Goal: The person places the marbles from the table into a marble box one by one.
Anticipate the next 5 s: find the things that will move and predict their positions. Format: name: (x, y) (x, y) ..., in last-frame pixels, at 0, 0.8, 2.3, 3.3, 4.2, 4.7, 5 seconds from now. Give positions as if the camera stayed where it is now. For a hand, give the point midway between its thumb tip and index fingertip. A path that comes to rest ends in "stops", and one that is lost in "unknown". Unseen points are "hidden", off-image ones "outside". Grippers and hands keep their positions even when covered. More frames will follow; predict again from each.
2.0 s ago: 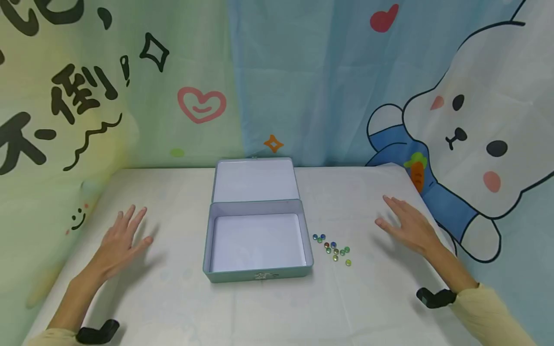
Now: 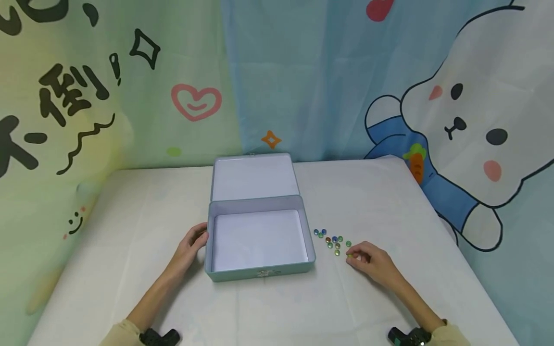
yellow-green glass marble: (350, 256) (350, 255) hidden hidden (232, 234) stops
right hand: (352, 254) (354, 251) (246, 217) (236, 236) (240, 219) (305, 195) (345, 191)

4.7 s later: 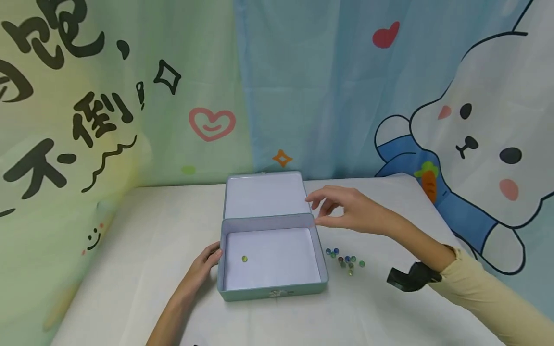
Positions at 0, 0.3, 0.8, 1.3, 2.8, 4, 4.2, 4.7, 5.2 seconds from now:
green glass marble: (362, 263) (362, 263) (362, 263) (362, 263) (358, 249) (279, 219) (260, 225) (236, 243) (240, 247)
right hand: (318, 214) (357, 210) (368, 248) (368, 262) (362, 250) (285, 222) (267, 227) (245, 244) (248, 248)

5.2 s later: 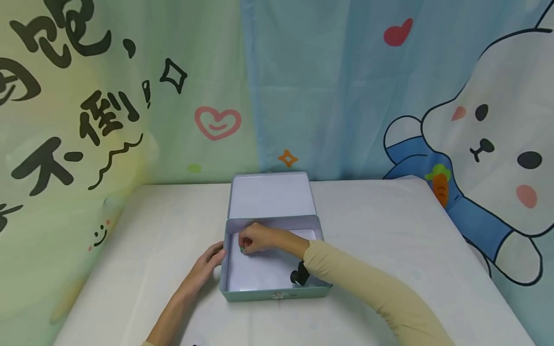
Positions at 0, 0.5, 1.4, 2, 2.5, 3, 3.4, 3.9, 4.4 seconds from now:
green glass marble: (242, 250) (242, 250) (256, 261) stops
clear amber-tinted marble: hidden hidden hidden hidden (354, 278) (353, 277) (353, 277) (353, 275) (349, 260)
right hand: (252, 249) (252, 249) (299, 227) (358, 265) (358, 276) (357, 277) (357, 277) (357, 274) (355, 259)

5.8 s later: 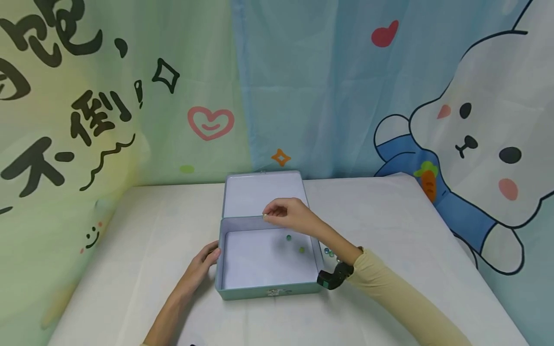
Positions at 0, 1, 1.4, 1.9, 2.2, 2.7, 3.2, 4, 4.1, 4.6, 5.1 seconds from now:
clear amber-tinted marble: (265, 214) hidden hidden hidden (251, 250) stops
right hand: (272, 217) (245, 249) (246, 250) (246, 247) (244, 236) (292, 199) (345, 197) (358, 257) stops

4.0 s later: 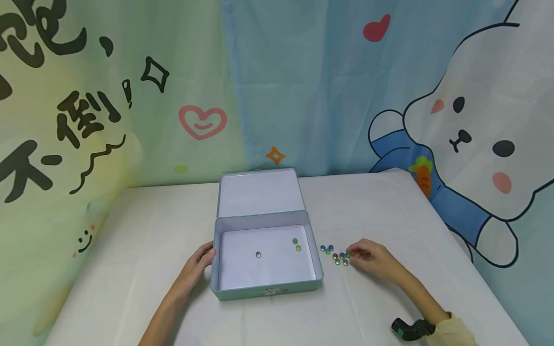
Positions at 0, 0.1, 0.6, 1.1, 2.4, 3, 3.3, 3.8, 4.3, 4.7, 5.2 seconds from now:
green glass marble: (348, 256) (348, 255) (348, 256) (349, 255) (320, 209) (265, 202) (245, 210) (231, 238) (228, 251) stops
right hand: (354, 254) (354, 255) (353, 254) (353, 253) (326, 210) (274, 203) (254, 211) (240, 237) (238, 250) (239, 252) (236, 241)

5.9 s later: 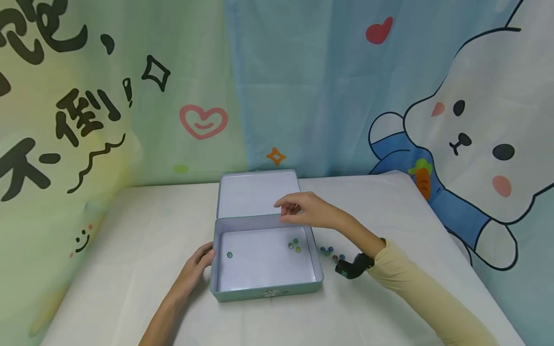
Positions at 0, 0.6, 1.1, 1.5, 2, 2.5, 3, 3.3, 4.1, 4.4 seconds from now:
clear amber-tinted marble: (345, 264) (345, 264) (345, 265) (344, 264) (343, 263) (344, 263) (341, 252) (331, 240) (266, 229) (246, 235)
right hand: (286, 214) (344, 239) (351, 264) (349, 265) (347, 262) (349, 263) (346, 251) (336, 239) (274, 229) (256, 234)

